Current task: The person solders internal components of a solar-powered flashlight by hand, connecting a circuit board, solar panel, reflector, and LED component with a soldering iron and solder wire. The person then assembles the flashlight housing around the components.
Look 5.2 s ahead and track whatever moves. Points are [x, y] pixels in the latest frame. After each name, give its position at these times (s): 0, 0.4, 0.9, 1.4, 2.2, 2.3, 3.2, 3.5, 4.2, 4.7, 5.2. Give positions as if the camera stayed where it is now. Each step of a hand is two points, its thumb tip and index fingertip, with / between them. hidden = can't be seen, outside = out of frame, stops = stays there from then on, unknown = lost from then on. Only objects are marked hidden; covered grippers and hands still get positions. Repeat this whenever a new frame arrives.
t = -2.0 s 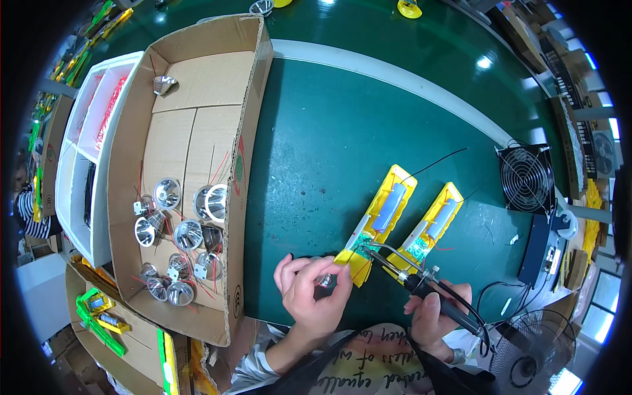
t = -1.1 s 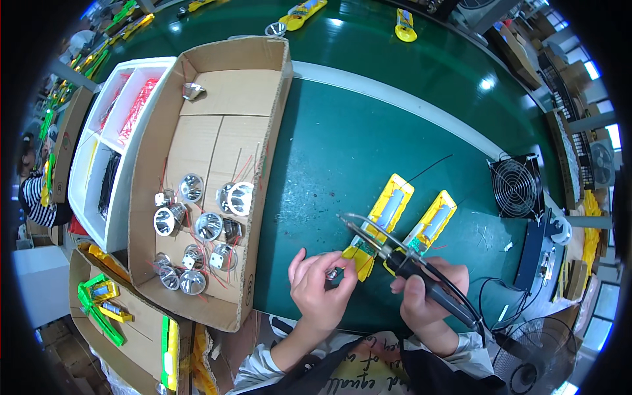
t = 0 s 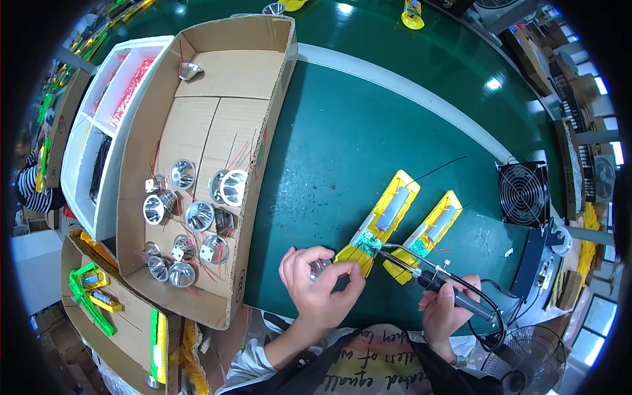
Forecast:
right hand: [447, 283]/[451, 283] [440, 279]/[446, 282] [441, 280]/[446, 282] [445, 281]/[449, 282] [443, 278]/[448, 281] [443, 278]/[448, 281] [451, 282]/[454, 284] [462, 282]/[464, 282] [428, 291]/[441, 290] stops

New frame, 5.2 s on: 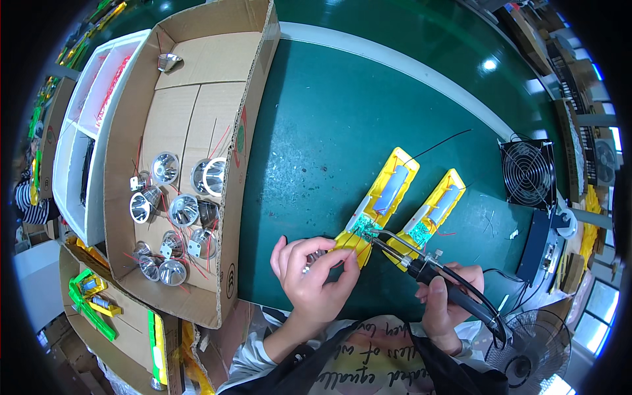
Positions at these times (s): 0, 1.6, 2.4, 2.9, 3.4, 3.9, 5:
soldering iron with solder feed tube: [436, 281] hidden [452, 276] [460, 276] [487, 266] [492, 262] [482, 229]
yellow flashlight housing with circuit board: [379, 205] [379, 205] [379, 205] [379, 205] [383, 194] [366, 45] outside
silver reflector cup with LED wires: [315, 259] [318, 257] hidden hidden [304, 263] hidden [327, 7]
left hand: [346, 257]/[345, 254] [347, 256]/[345, 254] [345, 253]/[343, 253] [348, 243]/[343, 242] [370, 229]/[346, 190] [356, 69]/[341, 48] outside

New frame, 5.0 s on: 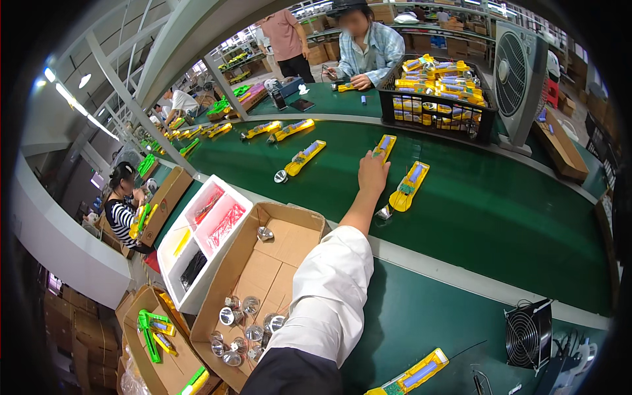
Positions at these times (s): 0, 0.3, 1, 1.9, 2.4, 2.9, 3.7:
soldering iron with solder feed tube: [479, 385] [480, 386] outside outside outside outside outside
yellow flashlight housing with circuit board: [383, 150] [382, 152] [375, 290] [372, 367] stops
silver reflector cup with LED wires: [229, 316] [229, 316] [229, 316] [230, 318] [235, 300] [308, 393] [324, 391]
left hand: [388, 166]/[380, 150] [387, 167]/[387, 155] [376, 317]/[382, 304] [232, 302]/[229, 299] [234, 288]/[231, 286] [309, 388]/[309, 383] [337, 384]/[335, 382]

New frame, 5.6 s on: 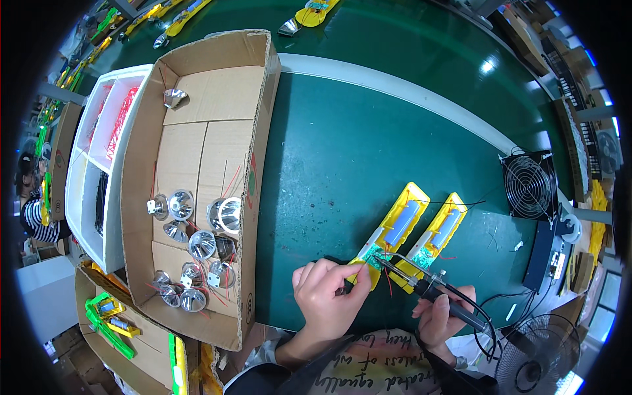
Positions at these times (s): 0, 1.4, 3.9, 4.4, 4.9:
soldering iron with solder feed tube: [439, 296] [505, 290] [446, 297] stops
silver reflector cup with LED wires: [343, 288] [314, 288] hidden [345, 298] [344, 298]
left hand: [361, 270]/[358, 271] [322, 293]/[325, 285] unknown
right hand: [443, 295]/[447, 289] [509, 283]/[508, 289] [451, 292]/[456, 292] stops

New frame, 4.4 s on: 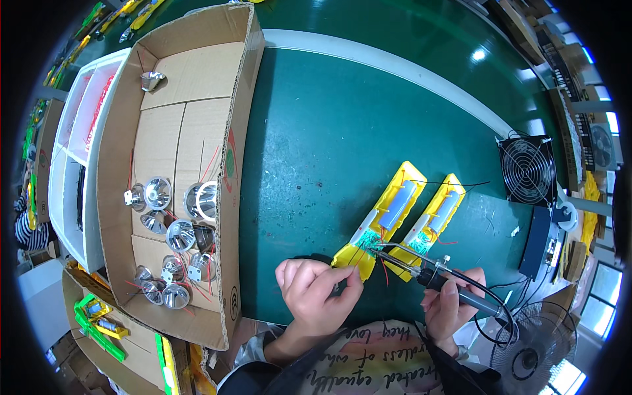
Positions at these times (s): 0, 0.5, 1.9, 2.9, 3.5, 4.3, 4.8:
soldering iron with solder feed tube: [446, 285] [449, 287] [448, 285] [446, 283] [447, 287] [462, 282] [494, 274]
yellow flashlight housing with circuit board: [383, 219] [383, 219] [383, 219] [383, 219] [383, 219] [383, 219] [370, 211]
left hand: [348, 270]/[347, 272] [348, 270]/[347, 272] [348, 271]/[348, 272] [347, 271]/[347, 271] [346, 269]/[345, 270] [348, 265]/[343, 263] [348, 259]/[331, 224]
right hand: [451, 279]/[456, 279] [453, 279]/[458, 279] [454, 277]/[457, 278] [455, 276]/[456, 278] [455, 282]/[458, 281] [471, 279]/[470, 279] [501, 268]/[496, 271]

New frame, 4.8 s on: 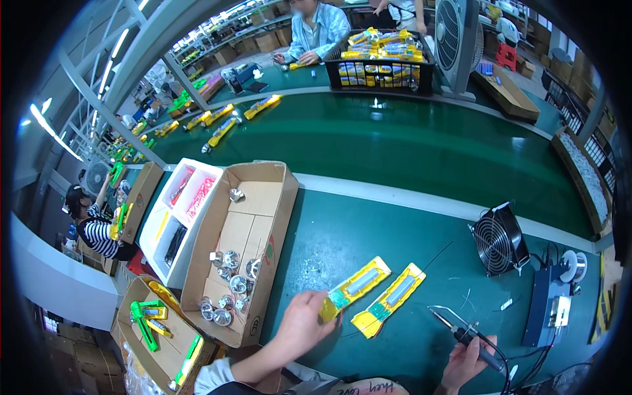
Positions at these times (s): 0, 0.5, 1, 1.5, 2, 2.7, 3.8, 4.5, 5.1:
soldering iron with solder feed tube: [472, 343] [468, 342] [477, 344] [476, 349] [485, 337] [482, 328] [455, 358] [399, 360] [402, 361]
yellow flashlight housing with circuit board: [389, 300] [389, 300] [389, 300] [392, 298] [362, 304] stops
yellow flashlight housing with circuit board: [354, 288] [343, 131] [340, 121] [338, 124] [338, 124] [338, 124] [338, 124] [338, 124] hidden
silver reflector cup with LED wires: [252, 267] [252, 267] [252, 267] [252, 267] [252, 267] [264, 264] [331, 345] [335, 351] [334, 352]
left hand: [335, 318]/[326, 293] [344, 148]/[334, 141] [349, 144]/[337, 135] [373, 334]/[362, 319] [312, 334]/[302, 319] [263, 251]/[262, 252] [342, 336]/[339, 334] stops
right hand: [478, 336]/[477, 340] [470, 336]/[471, 339] [480, 340]/[479, 344] [483, 346]/[481, 346] [493, 335]/[490, 338] [488, 326]/[487, 328] [463, 352]/[464, 358] [401, 360]/[412, 362] [402, 359]/[413, 361]

